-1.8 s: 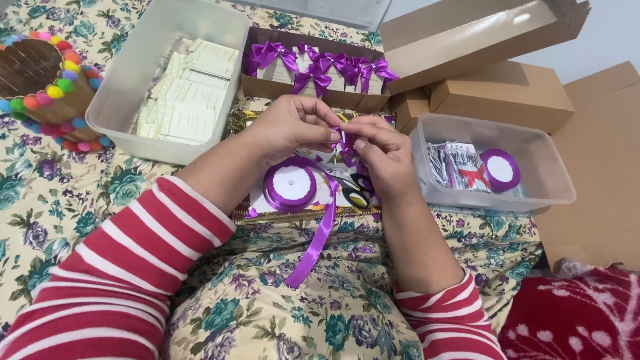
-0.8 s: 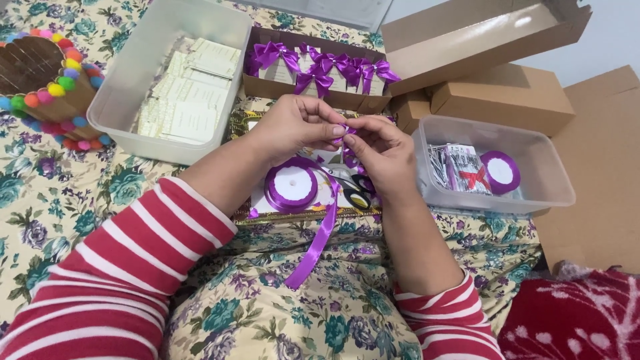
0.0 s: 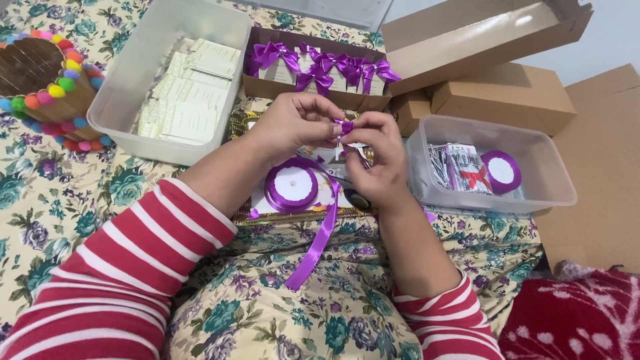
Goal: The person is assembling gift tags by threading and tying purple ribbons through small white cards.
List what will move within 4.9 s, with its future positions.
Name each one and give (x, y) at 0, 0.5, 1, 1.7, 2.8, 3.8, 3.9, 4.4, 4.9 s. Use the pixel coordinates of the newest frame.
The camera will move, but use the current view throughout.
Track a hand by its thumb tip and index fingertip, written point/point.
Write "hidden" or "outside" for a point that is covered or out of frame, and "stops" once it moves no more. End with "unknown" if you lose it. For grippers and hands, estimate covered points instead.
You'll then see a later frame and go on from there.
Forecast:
right hand: (344, 146)/(343, 141) (332, 147)/(330, 150) (340, 140)/(339, 138) (348, 135)/(349, 135) (354, 134)/(346, 130) (354, 141)/(350, 139) (351, 139)/(350, 137) (349, 135)/(346, 134) (345, 136)/(344, 133)

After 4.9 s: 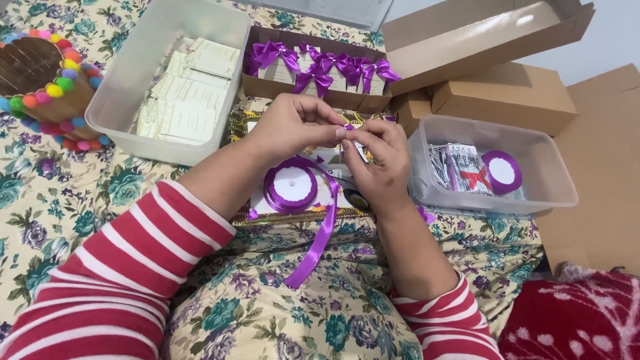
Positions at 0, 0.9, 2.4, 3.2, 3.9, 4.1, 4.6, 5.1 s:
small purple ribbon bow: (348, 129) (345, 134) (341, 134) (336, 139) (344, 147) stops
left hand: (336, 135)/(340, 123) (340, 137)/(343, 128) (335, 141)/(339, 126) (331, 147)/(341, 134) (330, 149)/(357, 124) (335, 150)/(360, 120) (339, 148)/(353, 135) (342, 140)/(352, 132)
right hand: (345, 136)/(344, 133) (344, 139)/(347, 133) (341, 145)/(339, 150) (338, 149)/(344, 141) (350, 140)/(352, 140) (352, 138)/(354, 138) (351, 141)/(351, 142) (359, 141)/(358, 133)

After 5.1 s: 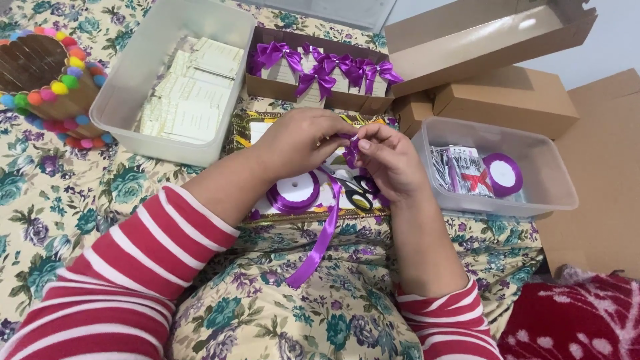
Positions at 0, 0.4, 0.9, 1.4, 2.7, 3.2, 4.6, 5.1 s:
left hand: (345, 141)/(355, 132) (346, 147)/(355, 136) (343, 150)/(354, 141) (345, 139)/(351, 127) (338, 141)/(340, 138) (340, 131)/(342, 127) (346, 131)/(350, 135) (343, 131)/(343, 134)
right hand: (362, 142)/(360, 134) (355, 145)/(363, 132) (355, 145)/(374, 129) (354, 154)/(355, 139) (349, 149)/(349, 146) (370, 148)/(368, 133) (346, 145)/(353, 139) (343, 146)/(342, 145)

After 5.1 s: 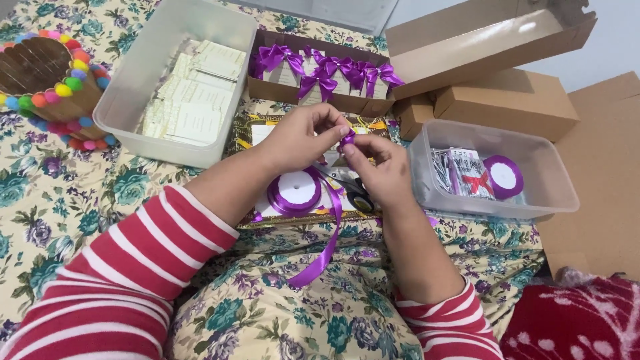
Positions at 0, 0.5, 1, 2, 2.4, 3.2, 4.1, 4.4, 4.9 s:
small purple ribbon bow: (347, 140) (354, 148) (352, 148) (360, 145) (356, 152) (350, 153) stops
left hand: (343, 132)/(343, 135) (345, 135)/(345, 136) (342, 140)/(344, 140) (341, 146)/(343, 144) (337, 144)/(336, 150) (340, 151)/(333, 153) (341, 137)/(334, 150) (340, 136)/(333, 147) (342, 145)/(336, 149)
right hand: (342, 148)/(342, 147) (359, 141)/(364, 129) (354, 144)/(358, 135) (346, 155)/(363, 133) (348, 164)/(359, 135) (356, 147)/(357, 142) (350, 152)/(353, 139) (347, 152)/(351, 138) (359, 149)/(357, 144)

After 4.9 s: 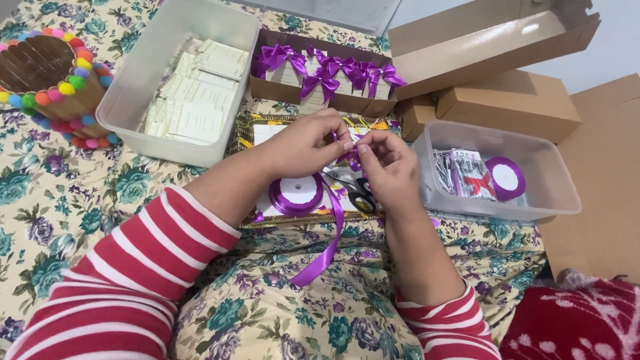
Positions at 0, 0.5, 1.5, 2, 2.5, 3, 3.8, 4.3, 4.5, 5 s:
small purple ribbon bow: (353, 154) (354, 150) (351, 138) (348, 135) (348, 140) (348, 152) (357, 161) (359, 164) (360, 163) (358, 147)
left hand: (345, 145)/(339, 149) (349, 150)/(343, 148) (343, 133)/(344, 131) (340, 139)/(341, 137) (340, 139)/(345, 141) (339, 157)/(342, 159) (346, 163)/(347, 163) (347, 162)/(354, 164) (346, 162)/(351, 165) (345, 136)/(349, 131)
right hand: (362, 149)/(361, 144) (362, 146)/(361, 145) (342, 159)/(344, 154) (349, 150)/(342, 144) (349, 147)/(347, 142) (348, 152)/(349, 142) (361, 147)/(359, 144) (363, 145)/(362, 143) (367, 143)/(370, 138) (357, 147)/(358, 144)

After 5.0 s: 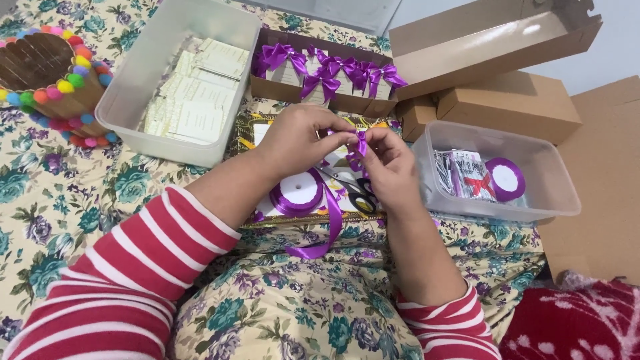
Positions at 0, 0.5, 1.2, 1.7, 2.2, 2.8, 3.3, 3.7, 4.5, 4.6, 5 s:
small purple ribbon bow: (359, 146) (357, 145) (357, 141) (358, 147) (342, 141) hidden hidden hidden hidden hidden hidden
small white card: (199, 121) (199, 121) (199, 121) (199, 121) (199, 121) (199, 121) (199, 121) (199, 121) (199, 121) (203, 117) (210, 97)
left hand: (347, 135)/(350, 131) (347, 138)/(352, 135) (344, 134)/(347, 131) (347, 138)/(348, 135) (348, 124)/(346, 140) (323, 108)/(332, 107) (287, 65)/(296, 66) (200, 125)/(162, 103) (174, 107)/(171, 94) (177, 104)/(171, 92) (174, 90)/(169, 87)
right hand: (358, 146)/(359, 143) (350, 151)/(351, 147) (353, 147)/(356, 147) (374, 142)/(359, 140) (347, 151)/(347, 152) (384, 144)/(380, 128) (379, 145)/(380, 133) (380, 144)/(382, 131) (353, 223)/(362, 215) (351, 225)/(360, 218) (344, 223)/(357, 217)

